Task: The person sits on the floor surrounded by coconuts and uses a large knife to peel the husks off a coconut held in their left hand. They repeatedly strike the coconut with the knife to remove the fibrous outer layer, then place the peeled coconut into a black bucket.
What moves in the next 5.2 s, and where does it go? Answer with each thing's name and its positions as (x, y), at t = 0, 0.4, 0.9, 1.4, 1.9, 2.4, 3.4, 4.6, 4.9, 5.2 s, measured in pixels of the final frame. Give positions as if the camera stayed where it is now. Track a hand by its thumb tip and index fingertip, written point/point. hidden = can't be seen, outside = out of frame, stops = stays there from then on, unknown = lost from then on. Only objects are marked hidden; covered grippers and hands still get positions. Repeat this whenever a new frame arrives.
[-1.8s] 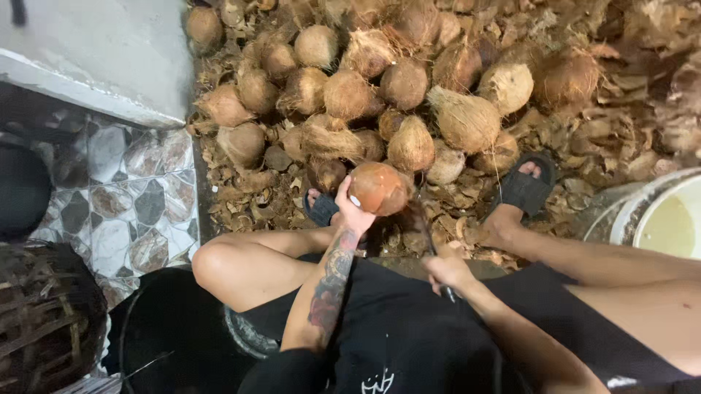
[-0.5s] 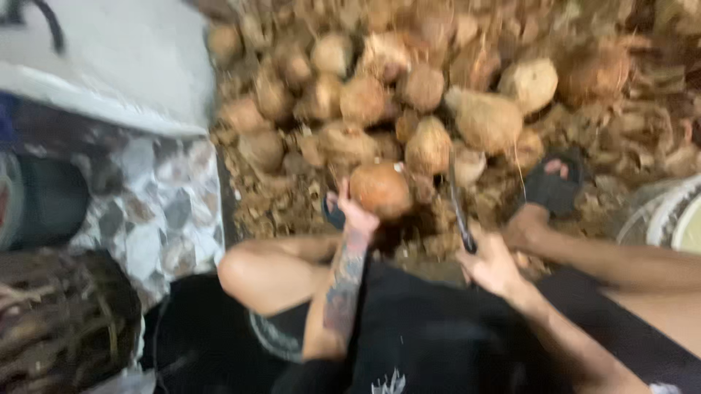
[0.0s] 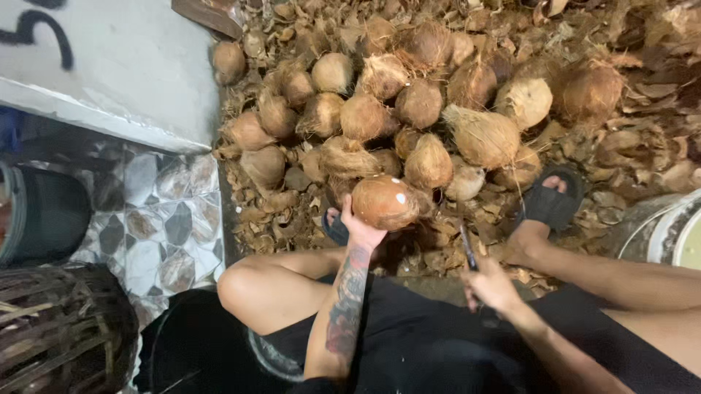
brown peeled coconut with white spots: (384, 202) (390, 200) (391, 206) (388, 208) (397, 212) (395, 213) (393, 200) (390, 209) (386, 214) (391, 209)
large curved knife with black handle: (469, 252) (431, 241) (493, 316) (556, 268) (463, 239) (445, 270) (441, 267) (447, 240) (465, 216) (433, 236)
left hand: (348, 188)/(367, 181) (370, 187)/(381, 193) (365, 196)/(381, 193) (370, 194)/(380, 194) (373, 191)/(390, 191) (377, 192)/(395, 194) (368, 181)/(386, 186) (361, 190)/(381, 190) (364, 196)/(380, 199) (370, 190)/(382, 192)
right hand: (463, 277)/(463, 279) (441, 279)/(449, 285) (447, 290)/(450, 293) (479, 296)/(482, 297) (451, 277)/(456, 273) (454, 280)/(451, 275) (440, 282)/(446, 270) (436, 272)/(442, 265) (447, 268)/(451, 269) (437, 279)/(440, 264)

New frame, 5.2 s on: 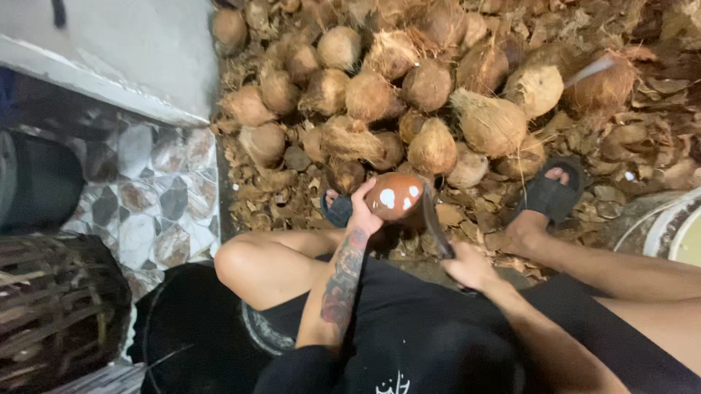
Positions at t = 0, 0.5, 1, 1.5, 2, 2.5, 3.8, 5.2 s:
large curved knife with black handle: (436, 224) (464, 239) (429, 221) (424, 230) (429, 244) (458, 277) (441, 214) (446, 85)
left hand: (374, 175)/(386, 178) (368, 174)/(386, 172) (384, 179)/(387, 182) (391, 179)/(401, 185) (376, 179)/(389, 183) (377, 180)/(393, 186) (378, 169)/(394, 178) (394, 172)/(394, 172)
right hand: (438, 267)/(441, 252) (450, 253)/(453, 261) (434, 267)/(440, 263) (448, 268)/(447, 254) (430, 268)/(441, 257) (447, 268)/(445, 263) (442, 256)/(446, 251) (459, 111)/(457, 87)

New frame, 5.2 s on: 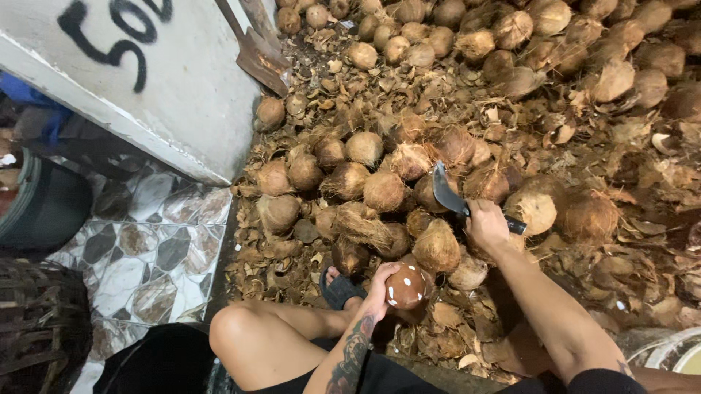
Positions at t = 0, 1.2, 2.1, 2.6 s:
brown peeled coconut with white spots: (406, 288) outside outside outside
large curved knife with black handle: (456, 200) (355, 309) hidden hidden
left hand: (400, 267)/(399, 266) outside/(121, 384) outside outside
right hand: (465, 222)/(464, 202) outside/(140, 368) (253, 391)/(254, 381) outside/(241, 389)

